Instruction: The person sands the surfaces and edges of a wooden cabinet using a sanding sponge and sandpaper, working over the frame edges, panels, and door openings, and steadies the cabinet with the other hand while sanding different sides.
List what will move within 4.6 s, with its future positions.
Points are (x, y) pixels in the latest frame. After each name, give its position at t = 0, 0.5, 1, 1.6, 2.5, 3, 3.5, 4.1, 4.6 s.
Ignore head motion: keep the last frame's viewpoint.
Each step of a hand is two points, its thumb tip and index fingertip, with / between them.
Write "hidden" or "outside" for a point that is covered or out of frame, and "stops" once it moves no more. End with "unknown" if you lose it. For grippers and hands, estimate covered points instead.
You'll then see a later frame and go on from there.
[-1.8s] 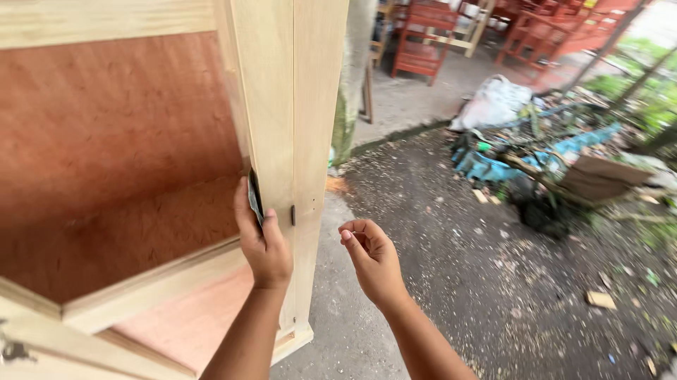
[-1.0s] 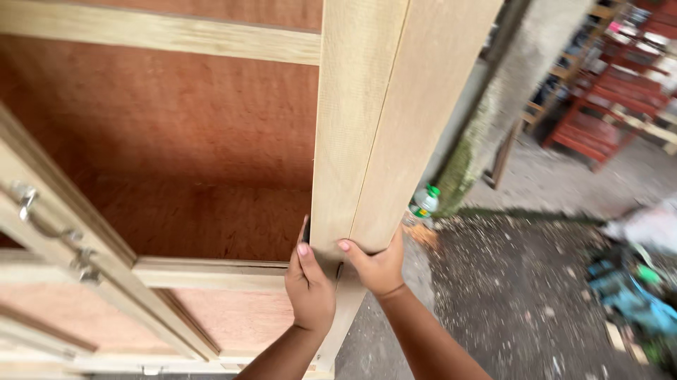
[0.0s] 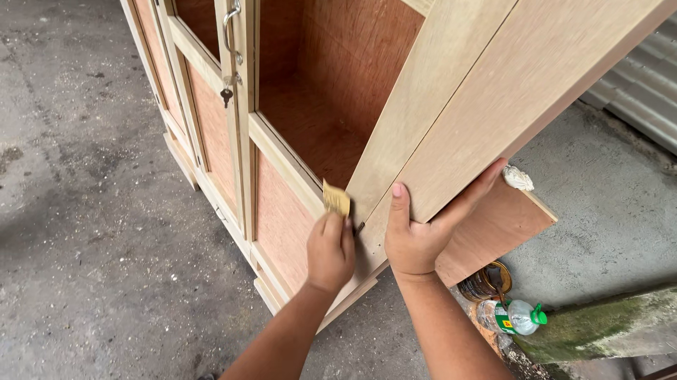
folded black and yellow sandpaper: (336, 199) (336, 214) (336, 211) (294, 173) (350, 229) (322, 228) (339, 218) (314, 175) (293, 141)
left hand: (348, 218)/(344, 220) (350, 223)/(347, 234) (345, 222)/(349, 230) (302, 179)/(318, 194) (361, 249)/(368, 265) (326, 236)/(341, 245) (348, 230)/(349, 235) (285, 147)/(285, 130) (292, 148)/(293, 141)
right hand: (394, 185)/(498, 173) (399, 186)/(497, 177) (394, 197)/(483, 196) (391, 200)/(480, 199) (390, 250)/(410, 231) (379, 246)/(437, 232) (374, 263)/(418, 242) (331, 275)/(317, 280) (295, 241)/(292, 239)

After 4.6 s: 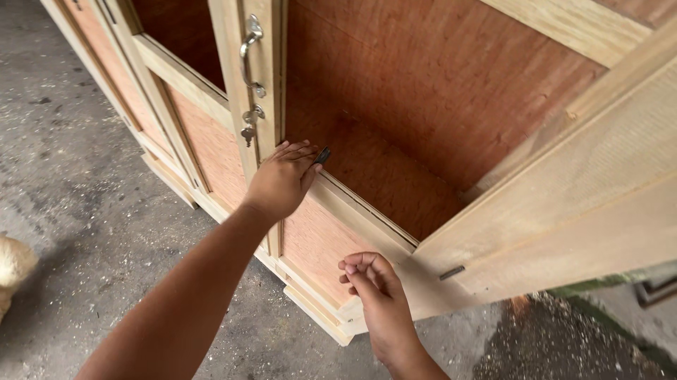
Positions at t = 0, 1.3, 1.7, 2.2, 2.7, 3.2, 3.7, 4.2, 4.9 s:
folded black and yellow sandpaper: (320, 157) (383, 217) (337, 187) (339, 192) (339, 197) (335, 191) (334, 189) (323, 180) (388, 244)
left hand: (322, 167)/(319, 157) (388, 242)/(398, 234) (354, 221)/(378, 212) (352, 230)/(379, 226) (342, 232)/(368, 229) (346, 226)/(370, 223) (348, 221)/(372, 219) (340, 211)/(364, 202) (377, 269)/(399, 269)
right hand: (353, 272)/(348, 269) (384, 241)/(397, 232) (434, 265)/(525, 305) (483, 234)/(605, 317) (480, 235)/(602, 316) (479, 234)/(600, 315) (481, 234)/(600, 317) (481, 236)/(603, 316) (485, 238)/(600, 318)

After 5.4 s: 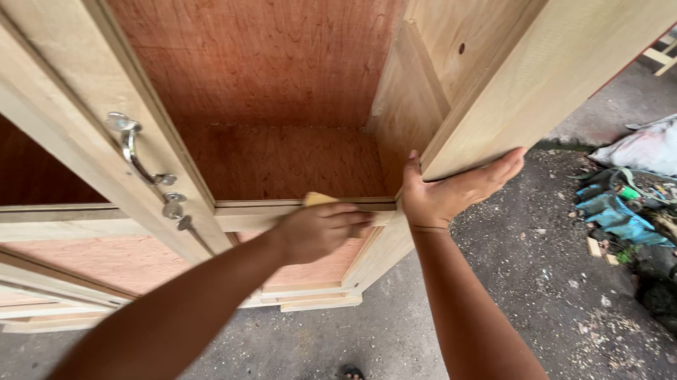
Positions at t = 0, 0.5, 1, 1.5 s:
folded black and yellow sandpaper: (326, 205) (344, 210) (368, 218) (389, 257)
left hand: (321, 241)/(339, 222) (311, 246)/(329, 229) (360, 212)/(345, 227) (339, 257)/(340, 247)
right hand: (417, 155)/(521, 157) (419, 158)/(517, 158) (368, 258)/(405, 236) (376, 260)/(379, 244)

